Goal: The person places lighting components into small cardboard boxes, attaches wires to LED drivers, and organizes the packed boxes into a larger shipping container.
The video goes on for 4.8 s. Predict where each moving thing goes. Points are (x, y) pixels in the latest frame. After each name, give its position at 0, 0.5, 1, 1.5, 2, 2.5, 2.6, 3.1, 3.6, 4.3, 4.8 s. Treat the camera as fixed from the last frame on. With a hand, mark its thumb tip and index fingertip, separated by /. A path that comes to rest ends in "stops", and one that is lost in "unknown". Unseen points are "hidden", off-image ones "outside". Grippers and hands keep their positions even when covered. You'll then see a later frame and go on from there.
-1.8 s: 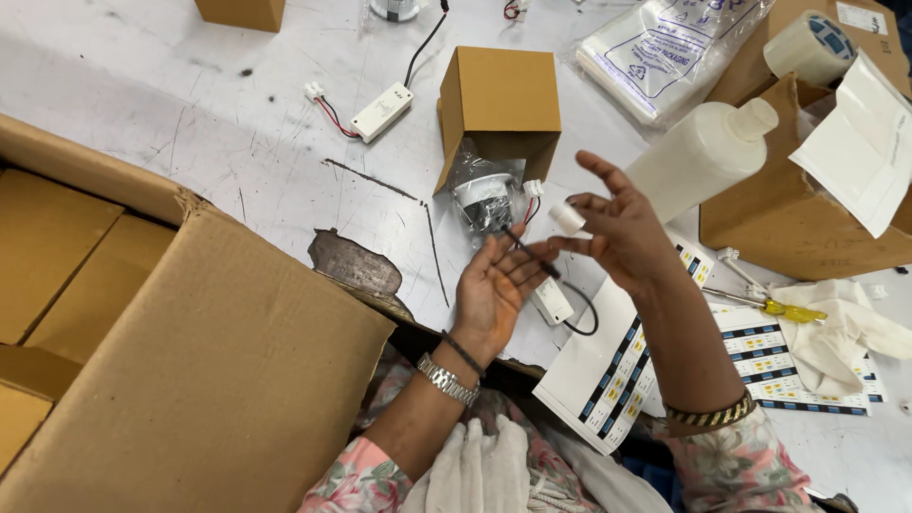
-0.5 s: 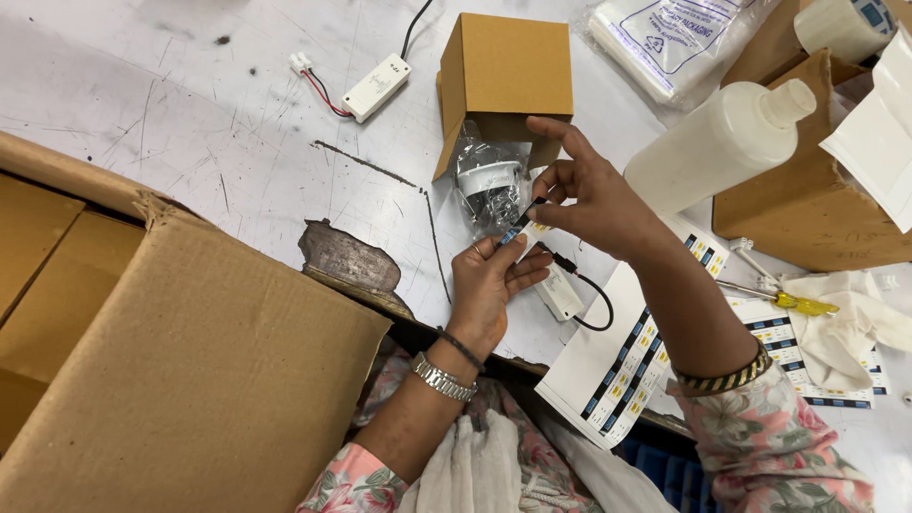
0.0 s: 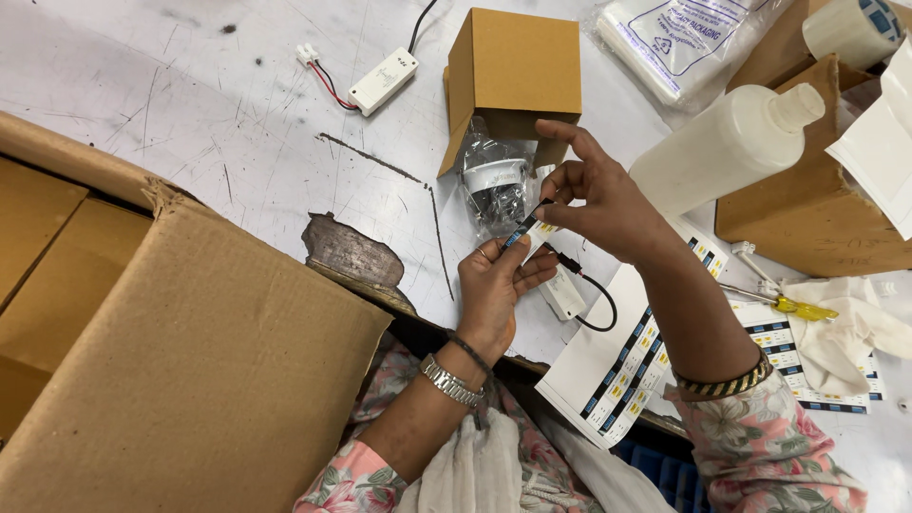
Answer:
downlight in clear plastic bag: (497, 190) (497, 190) (497, 190) (497, 190) (497, 190) (497, 190) (497, 190) (497, 190) (497, 190) (506, 173) (491, 193)
white LED driver with wires: (561, 292) (561, 292) (561, 292) (561, 292) (561, 292) (561, 292) (561, 292) (561, 292) (561, 292) (561, 292) (512, 306)
small printed sticker label: (530, 231) (534, 229) (531, 231) (537, 237) (529, 226) (531, 222) (531, 222) (532, 226) (518, 228) (523, 218) (451, 208)
left hand: (524, 238)/(534, 241) (526, 238)/(537, 243) (531, 237)/(539, 244) (533, 243)/(518, 234) (516, 241)/(513, 228) (525, 221)/(530, 241) (522, 211)/(530, 240) (525, 220)/(532, 232) (518, 228)/(525, 226) (517, 221)/(525, 212) (462, 209)/(445, 213)
right hand: (539, 218)/(538, 127) (543, 218)/(543, 133) (544, 224)/(539, 159) (548, 236)/(534, 175) (536, 230)/(534, 168) (539, 223)/(535, 164) (537, 222)/(535, 164) (547, 223)/(551, 156) (528, 231)/(533, 182) (545, 211)/(561, 161) (506, 129)/(506, 73)

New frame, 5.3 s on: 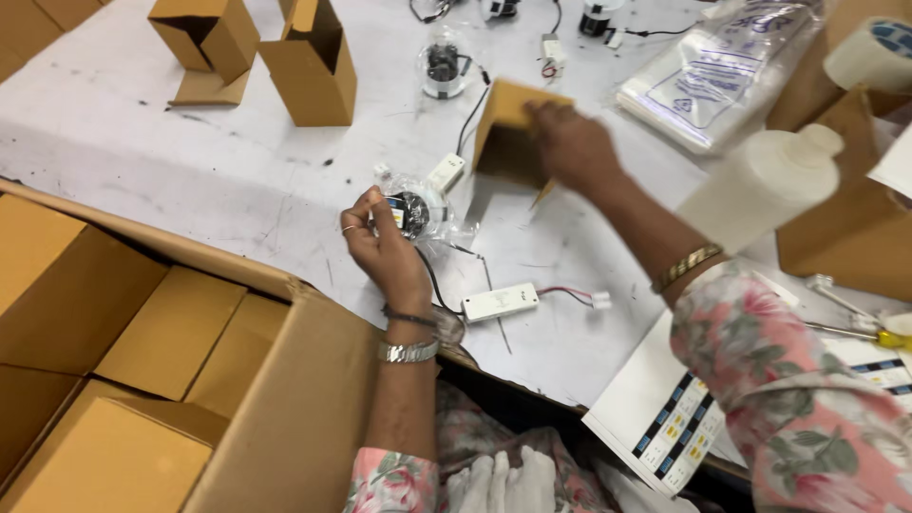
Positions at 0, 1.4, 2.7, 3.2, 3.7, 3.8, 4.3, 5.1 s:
downlight in clear plastic bag: (413, 212) (435, 206) stops
small brown cardboard box: (519, 135) (433, 94) stops
left hand: (377, 199)/(383, 204) (493, 264)/(492, 257) (502, 221)/(512, 229) (533, 264)/(525, 250) (517, 250)/(509, 234) (513, 247)/(502, 230) (507, 273)/(500, 250) (512, 272)/(509, 241)
right hand: (535, 132)/(530, 108) (499, 301)/(495, 277) (521, 270)/(521, 261) (521, 301)/(515, 269) (515, 270)/(514, 260) (514, 273)/(512, 262) (523, 272)/(524, 260) (517, 289)/(519, 280)

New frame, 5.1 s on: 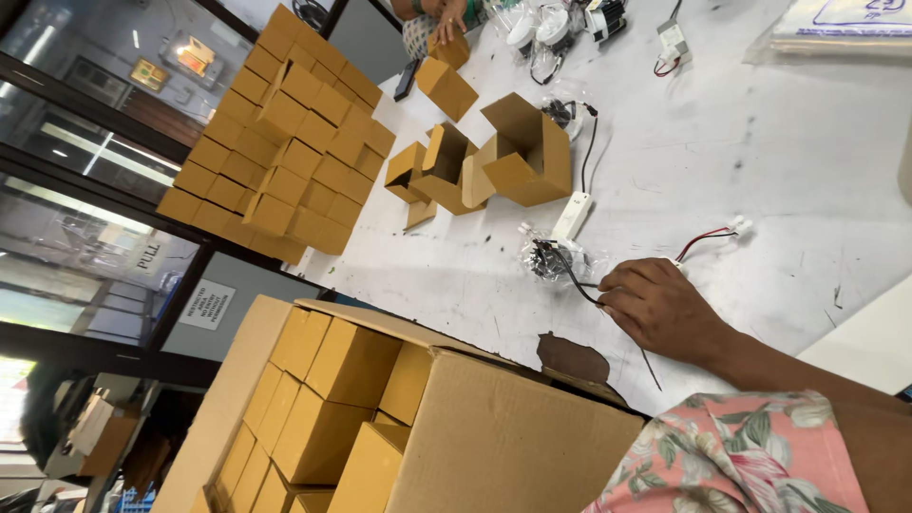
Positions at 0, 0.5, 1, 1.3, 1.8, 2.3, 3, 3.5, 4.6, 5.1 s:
downlight in clear plastic bag: (549, 258) (549, 258) (549, 258) (552, 260) (557, 263) (541, 254) (549, 247) (590, 254) hidden (476, 218)
white LED driver with wires: hidden hidden (672, 262) (660, 256) (620, 284) (636, 237) (642, 162) (610, 288) (566, 180) (600, 169)
left hand: (594, 297)/(583, 270) (589, 304)/(581, 272) (624, 297)/(621, 262) (583, 258)/(582, 218) (539, 281)/(552, 251) (523, 266)/(525, 242) (540, 263)/(539, 233) (562, 266)/(590, 225) (425, 239)/(425, 205) (346, 479)/(327, 447)
right hand: (606, 311)/(606, 302) (609, 324)/(608, 312) (617, 318)/(614, 306) (628, 318)/(605, 290) (623, 304)/(620, 268) (661, 208)/(628, 229) (667, 187)/(658, 144) (626, 300)/(609, 250) (561, 222)/(566, 186) (593, 261)/(573, 237)

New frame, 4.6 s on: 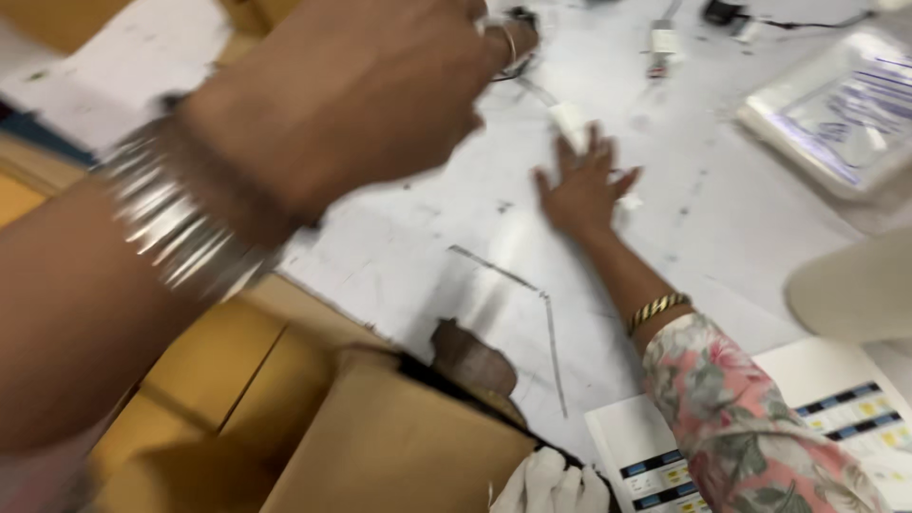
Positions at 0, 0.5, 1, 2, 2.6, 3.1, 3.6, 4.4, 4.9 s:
white LED driver with wires: (573, 128) (621, 144) stops
small brown cardboard box: (139, 494) (139, 494) (162, 500) (643, 405) (654, 438) (622, 415) (606, 397) (590, 366) (666, 353)
bagged black light fixture: hidden hidden hidden hidden hidden (630, 411) (630, 411) (584, 392) (661, 369)
left hand: (456, 106)/(488, 48) (101, 456)/(52, 368) (194, 501)/(181, 332) (628, 452)/(614, 355) (574, 283)/(620, 259) (583, 390)/(640, 353) outside/(522, 497) (497, 472)/(499, 438) (533, 392)/(529, 380)
right hand: (536, 172)/(562, 133) (564, 241)/(560, 203) (569, 372)/(553, 326) (667, 457)/(665, 449) (692, 470)/(683, 461) (690, 446)/(680, 368) (684, 401)/(683, 336) (593, 435)/(562, 344) (652, 384)/(661, 326)

